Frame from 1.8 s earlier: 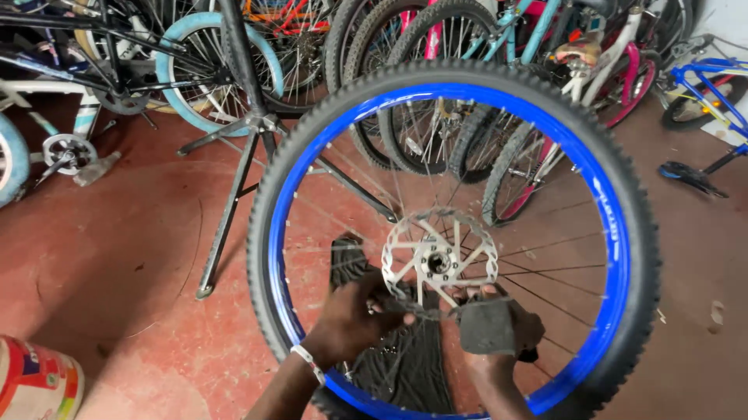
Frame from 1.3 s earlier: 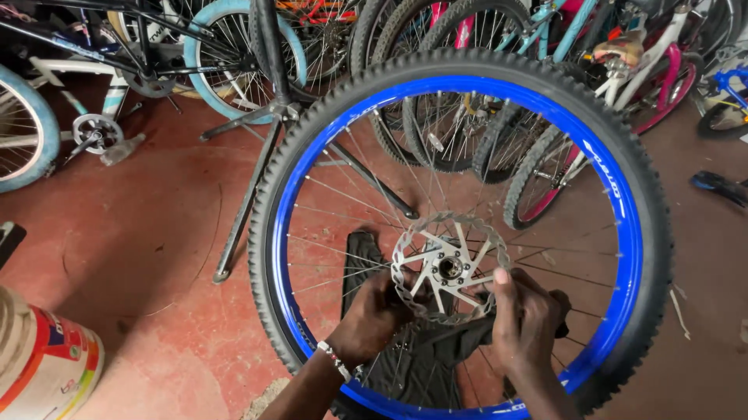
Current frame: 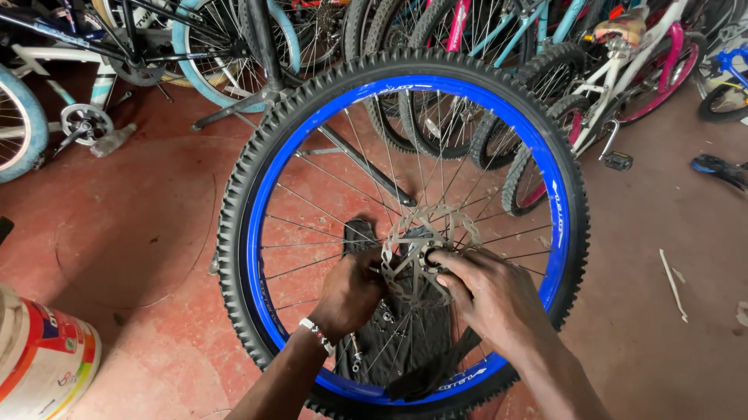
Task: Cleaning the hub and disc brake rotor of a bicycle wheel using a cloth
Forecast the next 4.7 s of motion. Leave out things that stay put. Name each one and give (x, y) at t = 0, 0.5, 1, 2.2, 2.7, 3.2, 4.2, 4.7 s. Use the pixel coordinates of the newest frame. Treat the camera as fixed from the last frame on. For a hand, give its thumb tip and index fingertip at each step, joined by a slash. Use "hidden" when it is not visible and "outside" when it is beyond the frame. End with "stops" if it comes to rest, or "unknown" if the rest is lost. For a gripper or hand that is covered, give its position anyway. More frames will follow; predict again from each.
bicycle wheel with blue rim and disc rotor: (404, 237) (397, 226) (397, 238) (307, 197) (306, 197) (377, 222) (385, 223) (393, 232)
small black cleaning rag: (432, 370) (429, 352) (433, 365) (479, 344) (484, 305) (514, 281) (543, 267) (509, 244)
left hand: (377, 286)/(396, 269) (383, 286)/(394, 265) (386, 286)/(391, 268) (331, 240)/(330, 244) (330, 251)/(336, 252) (406, 248)/(417, 260) (366, 235)/(395, 239) (374, 236)/(405, 239)
right hand: (449, 281)/(435, 255) (449, 279)/(438, 256) (445, 276)/(437, 261) (456, 301)/(458, 296) (490, 267)/(489, 254) (527, 233)/(530, 242) (555, 219)/(554, 233) (504, 232)/(517, 228)

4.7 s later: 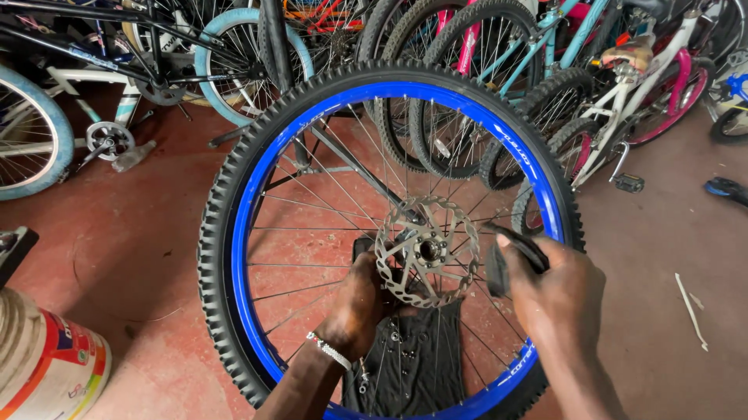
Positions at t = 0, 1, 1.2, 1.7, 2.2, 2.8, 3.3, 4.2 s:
bicycle wheel with blue rim and disc rotor: (395, 250) (388, 251) (380, 250) (375, 248) (393, 255) (389, 255) (378, 262) (389, 239)
small black cleaning rag: (510, 264) (532, 323) (439, 256) (450, 324) (461, 323) (458, 323) (435, 275) (443, 330)
left hand: (376, 254)/(407, 257) (373, 253)/(399, 267) (382, 258)/(409, 262) (376, 258)/(401, 266) (379, 258)/(408, 269) (380, 256)/(408, 269) (380, 260)/(403, 278) (408, 254)/(413, 251)
right hand: (504, 252)/(518, 248) (456, 283)/(442, 255) (445, 287)/(445, 274) (456, 271)/(452, 267) (446, 266)/(444, 255) (448, 272)/(448, 253) (435, 280)/(433, 272) (468, 272)/(466, 278)

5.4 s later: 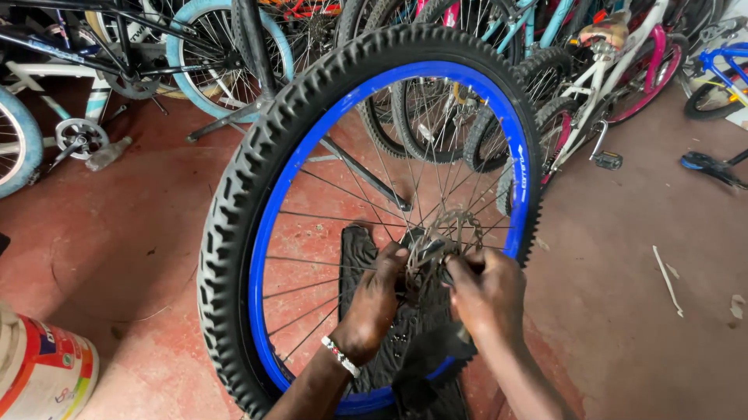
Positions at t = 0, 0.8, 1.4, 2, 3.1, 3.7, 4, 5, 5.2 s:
bicycle wheel with blue rim and disc rotor: (383, 231) (389, 227) (385, 231) (400, 228) (407, 244) (395, 234) (382, 234) (381, 231) (391, 231)
small black cleaning rag: (437, 338) (440, 312) (433, 295) (460, 320) (450, 329) (459, 325) (516, 280) (493, 305) (515, 301)
left hand: (398, 255)/(413, 266) (404, 259)/(420, 264) (398, 260)/(412, 260) (416, 270)/(427, 266) (421, 282)/(427, 272) (401, 258)/(417, 261) (390, 249)/(413, 255) (378, 238)/(405, 241) (374, 239)/(401, 244)
right hand: (454, 262)/(460, 267) (464, 271)/(462, 274) (448, 288)/(451, 282) (467, 271)/(461, 277) (457, 293)/(456, 287) (475, 268)/(477, 286) (545, 253)/(528, 227) (515, 274)/(509, 263) (526, 256)/(521, 252)

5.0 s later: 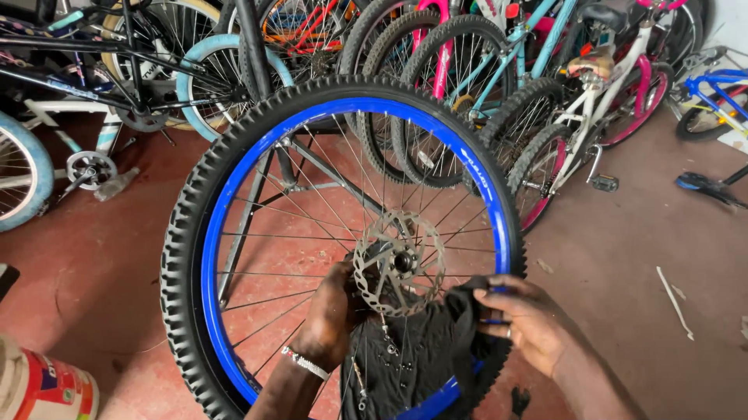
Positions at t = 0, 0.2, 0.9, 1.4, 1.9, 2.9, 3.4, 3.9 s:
bicycle wheel with blue rim and disc rotor: (353, 257) (363, 256) (366, 258) (358, 255) (356, 259) (361, 263) (359, 272) (367, 272)
small black cleaning rag: (465, 327) (484, 322) (433, 307) (410, 311) (407, 320) (423, 270) (468, 316) (421, 300)
left hand: (349, 263)/(376, 266) (347, 264)/(373, 269) (344, 268)/(375, 273) (354, 275)/(380, 279) (359, 277)/(386, 270) (356, 273)/(383, 275) (367, 276)/(392, 274) (364, 277)/(396, 278)
right hand: (484, 296)/(479, 285) (491, 277)/(488, 273) (429, 292)/(417, 275) (414, 295)/(407, 278) (415, 296)/(404, 282) (433, 288)/(422, 266) (426, 306)/(424, 290) (424, 301)/(420, 278)

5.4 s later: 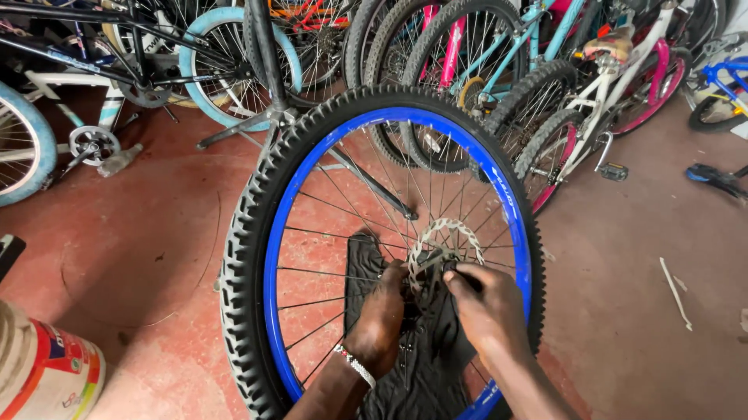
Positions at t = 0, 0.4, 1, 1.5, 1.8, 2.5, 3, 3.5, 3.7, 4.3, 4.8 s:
bicycle wheel with blue rim and disc rotor: (393, 268) (397, 262) (395, 262) (397, 257) (403, 258) (399, 256) (387, 252) (390, 256) (394, 263) (387, 264) (397, 261)
small black cleaning rag: (446, 313) (477, 309) (524, 287) (527, 291) (481, 318) (465, 315) (453, 303) (446, 309) (455, 297) (434, 311) (457, 318)
left hand: (403, 267)/(427, 273) (398, 261)/(424, 269) (389, 257)/(415, 267) (385, 255)/(415, 262) (390, 257)/(421, 266) (389, 261)/(419, 264) (395, 255)/(420, 258) (399, 264)/(427, 267) (393, 265)/(422, 268) (396, 270)/(427, 270) (410, 269)/(436, 270)
right hand: (451, 281)/(455, 270) (492, 263)/(483, 265) (548, 255)/(542, 242) (538, 270)/(554, 277) (476, 284)/(469, 252) (458, 289)/(450, 261) (471, 300)/(453, 259) (458, 282)/(452, 266) (453, 292)/(446, 265) (450, 283)/(450, 270) (476, 274)/(466, 275)

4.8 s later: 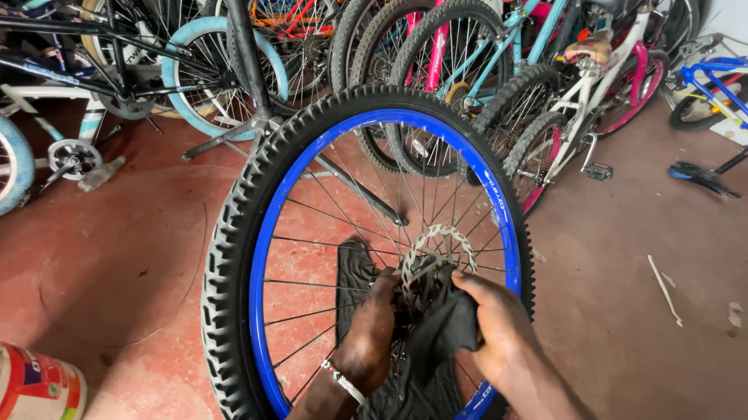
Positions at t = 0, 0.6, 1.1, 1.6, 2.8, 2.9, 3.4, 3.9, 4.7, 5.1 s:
small black cleaning rag: (444, 324) (506, 322) (454, 289) (439, 297) (461, 309) (467, 309) (464, 313) (454, 312) (454, 315) (435, 298)
right hand: (461, 280)/(452, 280) (519, 299)/(530, 319) (465, 293)/(456, 277) (456, 297)/(447, 273) (456, 284)/(467, 277) (458, 285)/(468, 286) (460, 287)/(473, 292) (454, 284)/(456, 297) (459, 278)/(463, 294) (455, 295)/(451, 265)

